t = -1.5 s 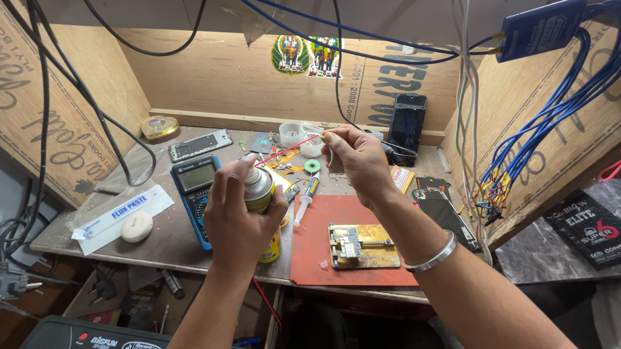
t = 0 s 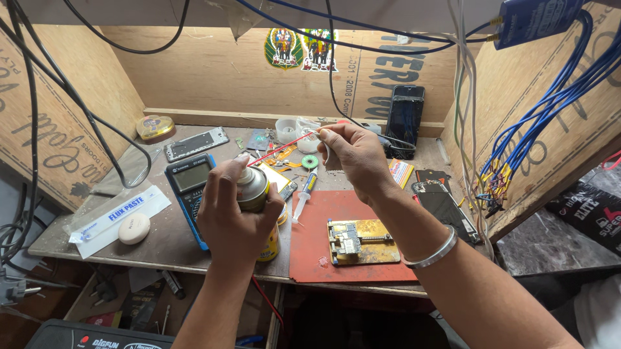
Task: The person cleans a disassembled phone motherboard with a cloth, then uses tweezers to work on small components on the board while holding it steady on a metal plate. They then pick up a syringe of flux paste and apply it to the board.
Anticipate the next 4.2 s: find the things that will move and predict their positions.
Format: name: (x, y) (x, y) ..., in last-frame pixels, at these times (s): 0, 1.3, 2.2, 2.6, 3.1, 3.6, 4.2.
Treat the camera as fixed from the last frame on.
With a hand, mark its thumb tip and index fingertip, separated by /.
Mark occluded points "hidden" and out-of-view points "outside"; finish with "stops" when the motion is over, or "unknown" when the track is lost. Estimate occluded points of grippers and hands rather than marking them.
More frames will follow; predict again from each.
yellow spray can with red straw: (256, 204) (249, 215) stops
small white cloth: (323, 144) (373, 241) hidden hidden hidden hidden hidden
left hand: (270, 187)/(245, 160) (355, 263)/(336, 203) (353, 262)/(338, 212) stops
right hand: (320, 126)/(312, 127) (361, 239)/(362, 232) (365, 245)/(358, 239) (368, 240)/(362, 236) (361, 244)/(358, 234) (365, 245)/(360, 235) (361, 239)/(360, 232)

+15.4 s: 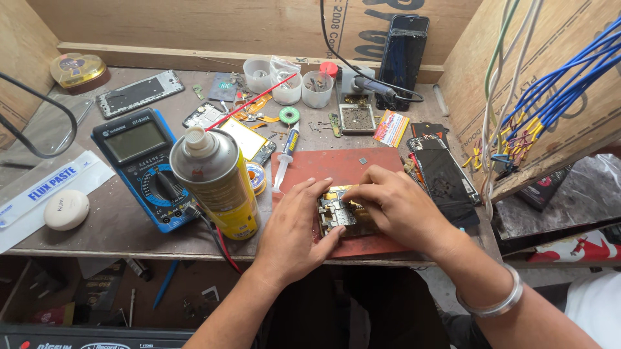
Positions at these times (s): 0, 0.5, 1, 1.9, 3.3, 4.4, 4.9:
small white cloth: hidden hidden hidden hidden hidden (375, 203) (380, 222)
left hand: (341, 231)/(326, 179) (340, 231)/(326, 180) (340, 230)/(326, 180) (340, 231)/(325, 179) (340, 230)/(325, 179) (337, 237)/(322, 184) (345, 246)/(326, 186)
right hand: (365, 204)/(348, 198) (362, 215)/(350, 207) (368, 210)/(354, 202) (363, 212)/(350, 205) (365, 214)/(349, 206) (377, 207)/(378, 191) (392, 227)/(393, 213)

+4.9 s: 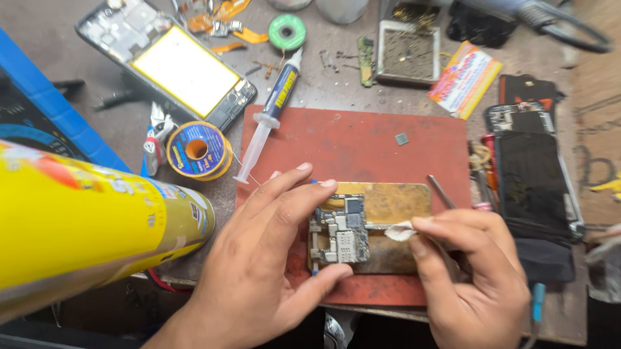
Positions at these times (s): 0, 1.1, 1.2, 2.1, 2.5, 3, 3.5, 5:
small white cloth: (403, 232) (439, 293) (440, 296) (435, 295) (434, 297) (434, 298) (402, 245) (470, 170)
left hand: (343, 270)/(327, 183) (351, 273)/(331, 201) (352, 272)/(332, 200) (352, 280)/(329, 199) (353, 281)/(331, 197) (351, 283)/(333, 201) (340, 279)/(328, 189) (344, 241)/(333, 167)
right hand: (418, 241)/(425, 224) (452, 309)/(449, 275) (463, 320)/(455, 280) (447, 299)/(443, 270) (448, 302)/(443, 275) (449, 301)/(442, 276) (419, 249)/(416, 222) (474, 155)/(476, 139)

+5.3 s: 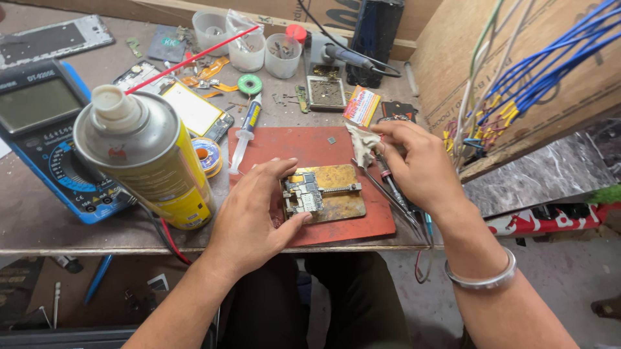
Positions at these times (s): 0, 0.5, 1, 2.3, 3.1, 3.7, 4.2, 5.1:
metal tweezers: (390, 198) (382, 191) (395, 192) (382, 225) stops
left hand: (305, 218)/(290, 164) (304, 215)/(289, 161) (304, 220)/(289, 166) (308, 238)/(291, 173) stops
right hand: (381, 143)/(375, 129) (386, 205)/(387, 188) (417, 203)/(400, 187) (348, 213)/(351, 200) (344, 215)/(345, 201) stops

